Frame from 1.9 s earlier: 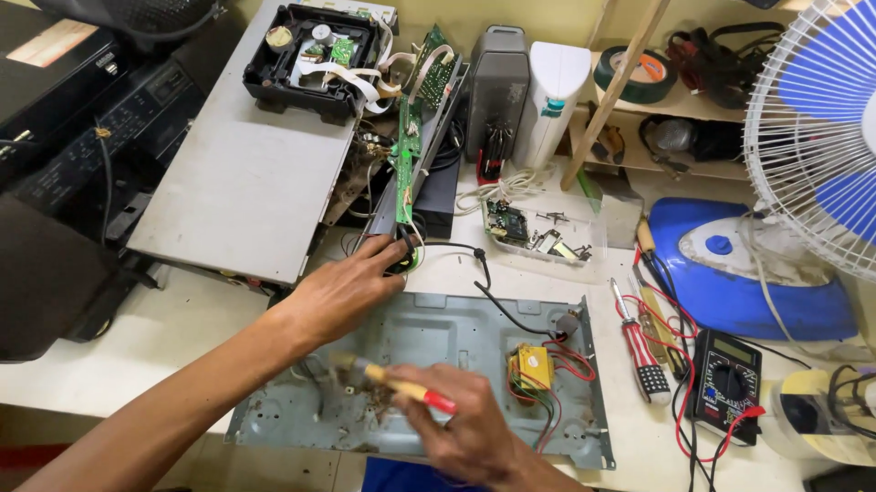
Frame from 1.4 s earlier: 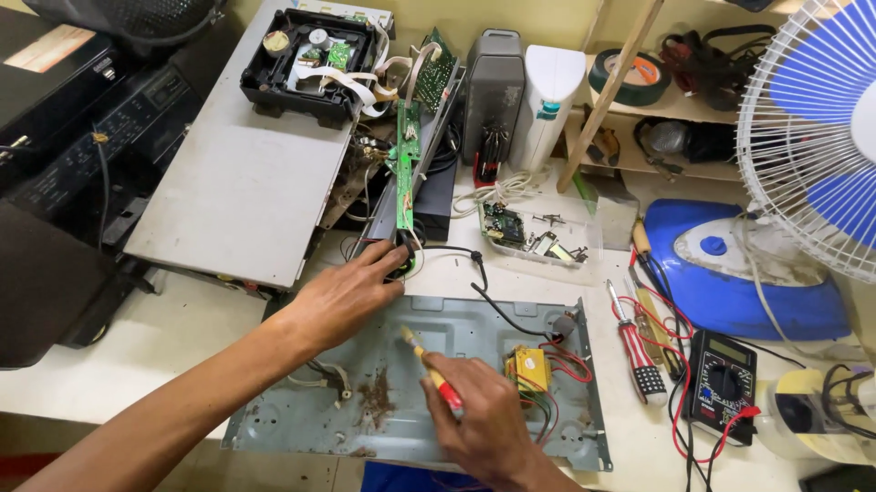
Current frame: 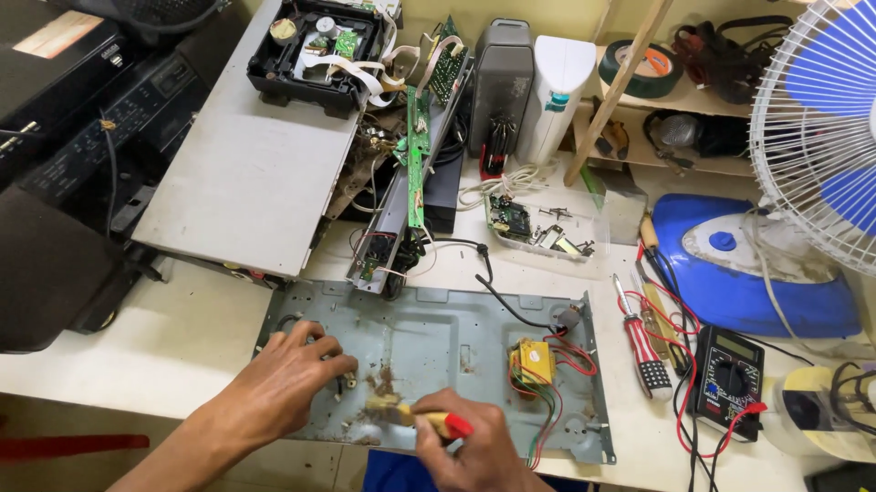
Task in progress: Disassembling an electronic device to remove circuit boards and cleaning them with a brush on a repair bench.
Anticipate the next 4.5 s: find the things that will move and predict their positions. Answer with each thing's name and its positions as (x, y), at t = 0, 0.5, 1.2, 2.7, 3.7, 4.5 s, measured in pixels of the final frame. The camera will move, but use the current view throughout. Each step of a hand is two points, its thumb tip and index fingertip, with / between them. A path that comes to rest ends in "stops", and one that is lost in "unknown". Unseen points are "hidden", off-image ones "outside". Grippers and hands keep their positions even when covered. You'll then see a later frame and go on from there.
small brush with red-tipped wooden handle: (418, 415) (412, 428) (344, 428) (362, 421) (308, 440) (352, 331)
bundle of thin wires with white connectors: (342, 379) (336, 374) (307, 353) (331, 358) (292, 349) (291, 373)
left hand: (289, 382)/(350, 366) (320, 390)/(336, 385) (298, 341)/(307, 334) (340, 365)/(353, 353) (290, 340)/(301, 333) (296, 363)/(310, 354)
right hand: (422, 418)/(417, 409) (414, 433)/(408, 427) (347, 431)/(341, 423) (363, 425)/(355, 413) (315, 450)/(307, 435) (344, 339)/(346, 325)

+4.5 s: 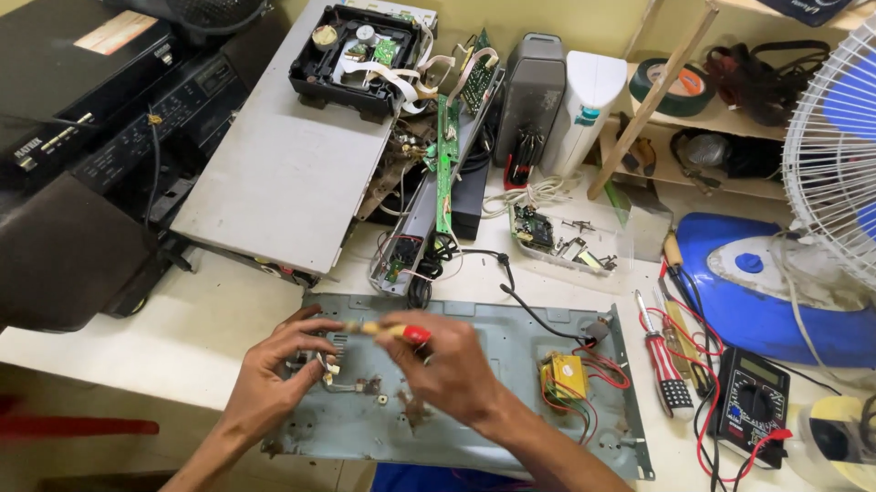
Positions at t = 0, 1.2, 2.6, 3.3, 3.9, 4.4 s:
small brush with red-tipped wooden handle: (386, 331) (393, 326) (390, 321) (367, 283) (380, 290) (389, 303)
gray metal chassis tray with yellow transformer: (463, 383) (484, 380) (489, 380) (490, 383) (491, 381) (492, 376)
bundle of thin wires with white connectors: (326, 368) (349, 368) (357, 376) (358, 384) (358, 383) (356, 378)
left hand: (325, 358)/(339, 350) (349, 367)/(362, 358) (357, 377)/(370, 374) (356, 385)/(372, 380) stops
right hand: (378, 338)/(379, 324) (383, 335)/(383, 319) (383, 323)/(379, 317) (363, 276)/(362, 296) (368, 290)/(366, 290) (380, 311)/(378, 302)

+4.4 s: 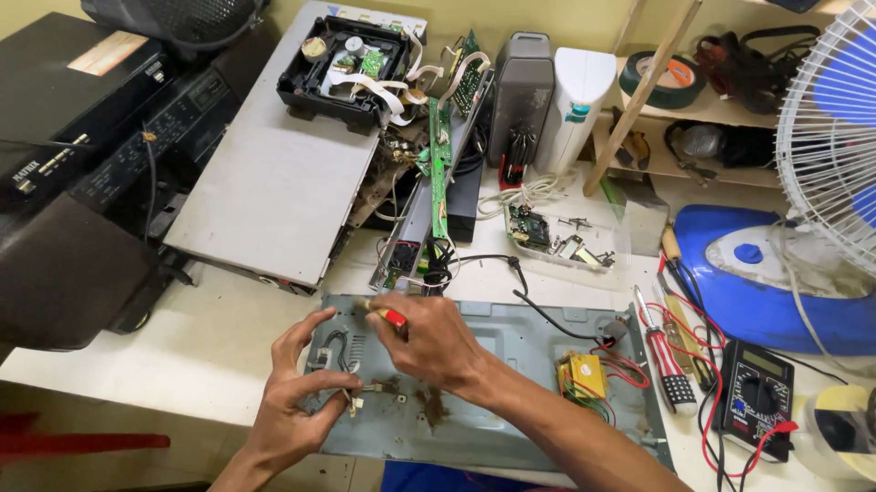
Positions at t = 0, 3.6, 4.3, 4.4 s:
small brush with red-tipped wooden handle: (381, 313) hidden (337, 485) (365, 451)
bundle of thin wires with white connectors: (350, 388) (360, 338) stops
left hand: (347, 394)/(362, 386) (367, 321)/(373, 306) stops
right hand: (372, 321)/(369, 312) outside/(318, 490) outside/(344, 474) (357, 478)/(353, 462)

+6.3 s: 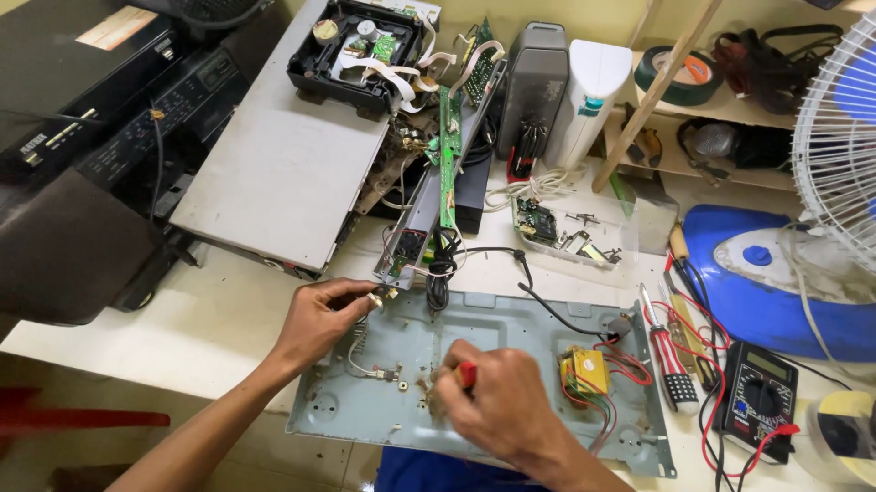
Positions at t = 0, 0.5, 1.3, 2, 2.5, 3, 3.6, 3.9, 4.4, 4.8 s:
small brush with red-tipped wooden handle: (454, 380) (413, 401) (524, 372) (568, 412) (607, 422) (559, 362) (600, 420) (664, 401) (622, 381) (602, 401)
bundle of thin wires with white connectors: (361, 328) (363, 325) (366, 327) (371, 325) (393, 346) stops
left hand: (375, 302)/(379, 287) (375, 301)/(380, 288) (377, 304)/(382, 288) (371, 308)/(377, 289) (362, 349)/(366, 324) (356, 338)/(361, 324) stops
right hand: (445, 374)/(448, 386) (409, 390)/(410, 406) (510, 370)/(512, 383) (562, 399)/(569, 404) (594, 415)/(600, 421) (552, 348)/(559, 352) (586, 429)/(599, 425) (638, 401)/(636, 397) (597, 393)/(594, 386) (575, 402)/(578, 407)

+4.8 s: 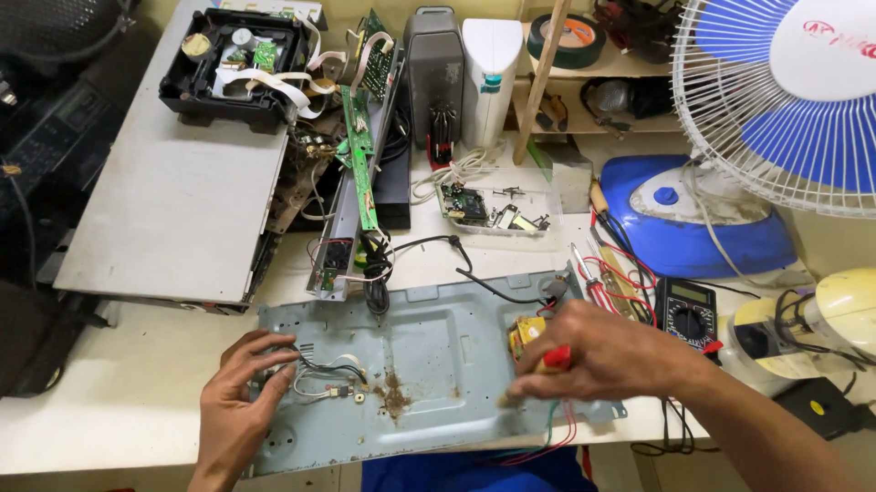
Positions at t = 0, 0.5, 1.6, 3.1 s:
small brush with red-tipped wooden handle: (535, 376) (487, 308) (556, 236) (658, 231)
left hand: (292, 369)/(299, 354) (292, 371)/(300, 356) (295, 371)/(303, 355) (522, 303)/(524, 274)
right hand: (510, 384)/(515, 387) (473, 293)/(492, 301) (541, 227)/(548, 243) (655, 239)/(645, 225)

